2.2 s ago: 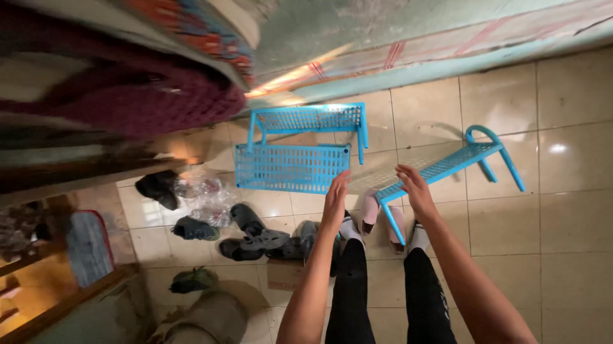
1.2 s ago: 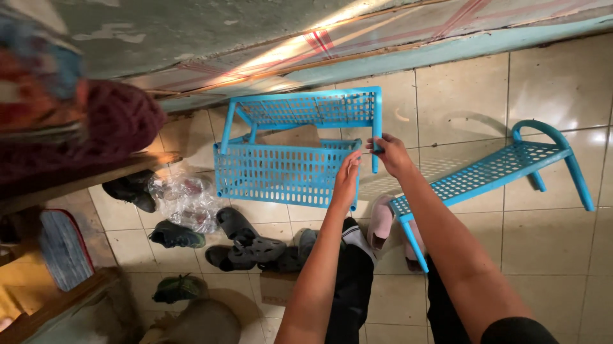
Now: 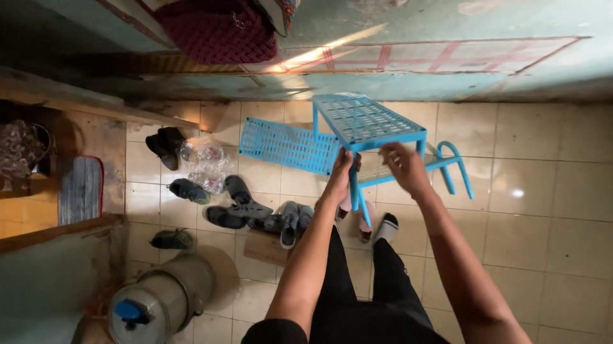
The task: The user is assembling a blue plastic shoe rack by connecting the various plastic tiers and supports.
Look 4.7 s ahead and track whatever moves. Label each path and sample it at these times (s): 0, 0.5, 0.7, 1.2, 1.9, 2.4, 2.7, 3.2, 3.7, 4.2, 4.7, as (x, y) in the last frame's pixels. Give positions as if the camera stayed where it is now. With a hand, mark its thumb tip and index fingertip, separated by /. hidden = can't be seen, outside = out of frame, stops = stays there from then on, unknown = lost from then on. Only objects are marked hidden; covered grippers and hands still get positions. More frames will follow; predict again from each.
blue plastic rack tier with straight legs: (362, 119) (408, 128) (412, 150) (363, 189) (329, 202) (288, 205) (273, 207) (263, 201) (264, 182) (252, 161) (251, 158)
left hand: (350, 151)/(354, 151) (378, 193)/(392, 186) (366, 216)/(388, 214) (329, 208)/(331, 201) (327, 232)/(319, 223) (268, 223)/(267, 213) (259, 224)/(259, 215) (242, 218)/(249, 210) (241, 194)/(252, 191) (246, 179)/(256, 178) (255, 177)/(264, 177)
right hand: (386, 158)/(382, 149) (452, 136)/(451, 141) (457, 160)/(446, 161) (428, 211)/(420, 190) (353, 182)/(362, 174) (302, 184)/(310, 172) (274, 182)/(287, 172) (272, 178)/(281, 167) (270, 155)/(281, 151) (258, 134)/(270, 133) (260, 134)/(270, 131)

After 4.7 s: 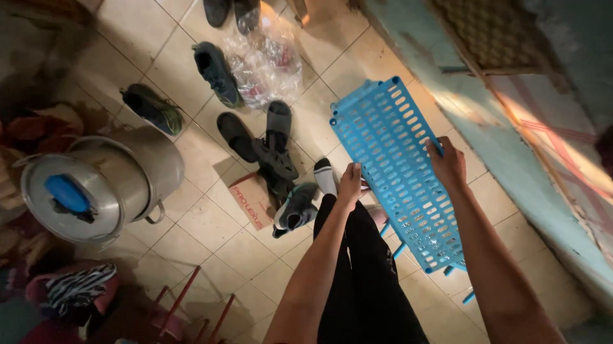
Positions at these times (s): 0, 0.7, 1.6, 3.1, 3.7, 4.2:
blue plastic rack tier with straight legs: (402, 174) (403, 157) (401, 157) (401, 146) stops
left hand: (358, 164)/(363, 167) (362, 154)/(366, 157) (360, 153)/(366, 159) (353, 132)/(337, 124) (355, 129)/(338, 119) (353, 130)/(337, 119)
right hand: (427, 142)/(434, 143) (426, 128)/(432, 131) (422, 129)/(428, 132) (393, 86)/(396, 66) stops

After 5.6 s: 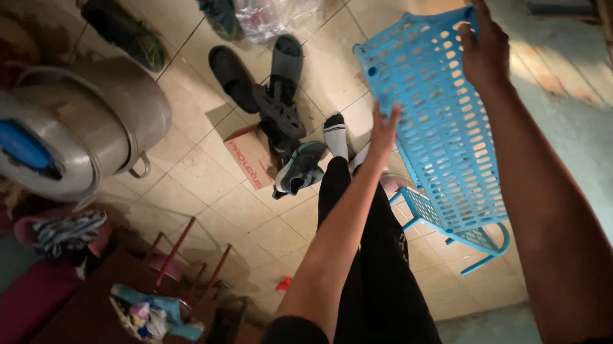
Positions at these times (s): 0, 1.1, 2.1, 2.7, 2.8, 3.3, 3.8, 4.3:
blue plastic rack tier with straight legs: (445, 124) (447, 122) (436, 122) (444, 114) (432, 100) (433, 105) (408, 71) (405, 68)
left hand: (397, 105)/(386, 93) (376, 117)/(387, 108) (420, 204)/(421, 193) (420, 199)/(420, 186) (417, 197)/(416, 184) (415, 197)/(418, 181) (391, 170)/(398, 155) (397, 170)/(403, 162)
right hand: (461, 27)/outside (499, 203)/(507, 196) (496, 195)/(511, 184) (491, 179)/(501, 176) (481, 178)/(490, 174) (413, 193)/(418, 183) (401, 186)/(418, 174) (405, 189)/(420, 175)

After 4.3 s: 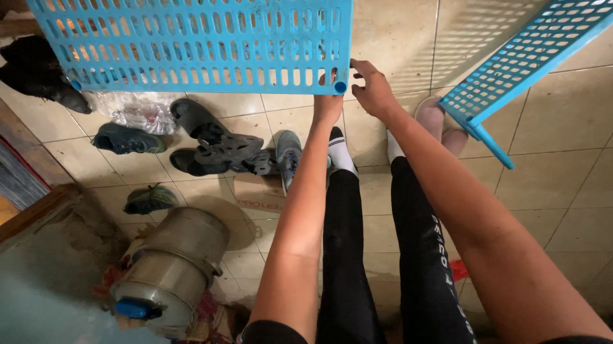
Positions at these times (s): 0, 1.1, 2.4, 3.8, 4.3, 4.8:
blue plastic rack tier with straight legs: (192, 29) (189, 30) (201, 39) (194, 41) (184, 10) (184, 10)
left hand: (341, 81)/(337, 68) (344, 78)/(340, 73) (341, 41)/(335, 0) (264, 67)/(243, 31) (109, 183)/(91, 158) (109, 191)/(104, 177)
right hand: (355, 89)/(346, 59) (364, 81)/(359, 63) outside outside (167, 45)/(133, 24) (48, 96)/(35, 87)

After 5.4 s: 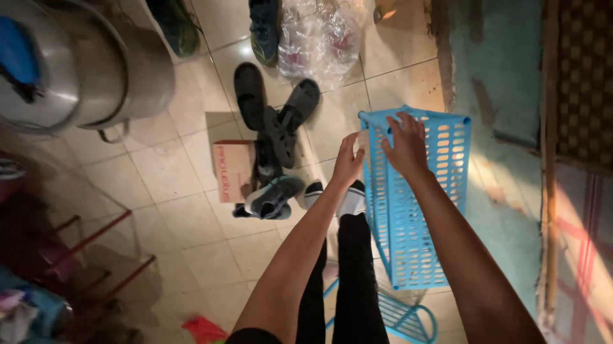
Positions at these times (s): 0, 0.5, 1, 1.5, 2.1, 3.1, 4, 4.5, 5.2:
blue plastic rack tier with straight legs: (421, 196) (431, 209) (433, 217) (431, 217) (429, 217) (414, 223) (403, 238) (403, 234) (407, 204)
left hand: (363, 148)/(359, 132) (374, 147)/(363, 135) (373, 142)/(364, 131) (371, 141)/(365, 136) (372, 146)/(369, 137) (420, 129)/(418, 128) (424, 133)/(411, 146) (428, 134)/(414, 142) (419, 190)/(427, 181)
right hand: (385, 137)/(389, 117) (375, 134)/(381, 130) (374, 136)/(376, 134) (374, 138)/(376, 136) (373, 140)/(376, 136) (465, 128)/(472, 122) (458, 129)/(448, 133) (461, 128)/(454, 134) (462, 238)/(477, 233)

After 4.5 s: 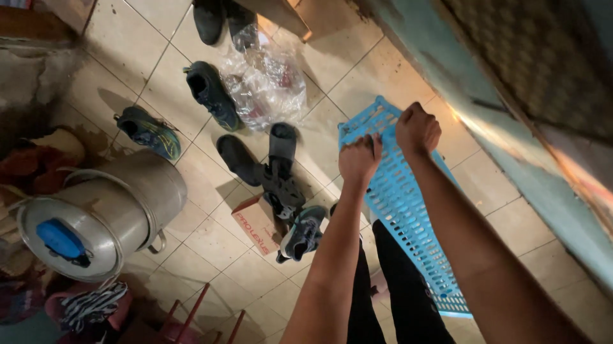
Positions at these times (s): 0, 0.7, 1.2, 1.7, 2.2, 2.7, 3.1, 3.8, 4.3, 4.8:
blue plastic rack tier with straight legs: (421, 220) (426, 197) (418, 196) (407, 207) (406, 205) (409, 208) (419, 226) (453, 245) (408, 199) (407, 200)
left hand: (376, 135)/(370, 146) (393, 193)/(395, 181) (446, 259)/(451, 252) (451, 271)/(459, 259) (453, 270)/(462, 259) (453, 271)/(462, 259) (448, 266)/(457, 253) (452, 278)/(460, 267) (445, 279)/(454, 269) (446, 284)/(454, 272)
right hand: (412, 108)/(410, 115) (472, 211)/(485, 200) (496, 245)/(496, 243) (489, 237)/(480, 244) (498, 242)/(487, 245) (499, 243)/(491, 243) (463, 271)/(460, 257) (406, 252)/(400, 239) (388, 233)/(382, 227) (389, 231)/(380, 227)

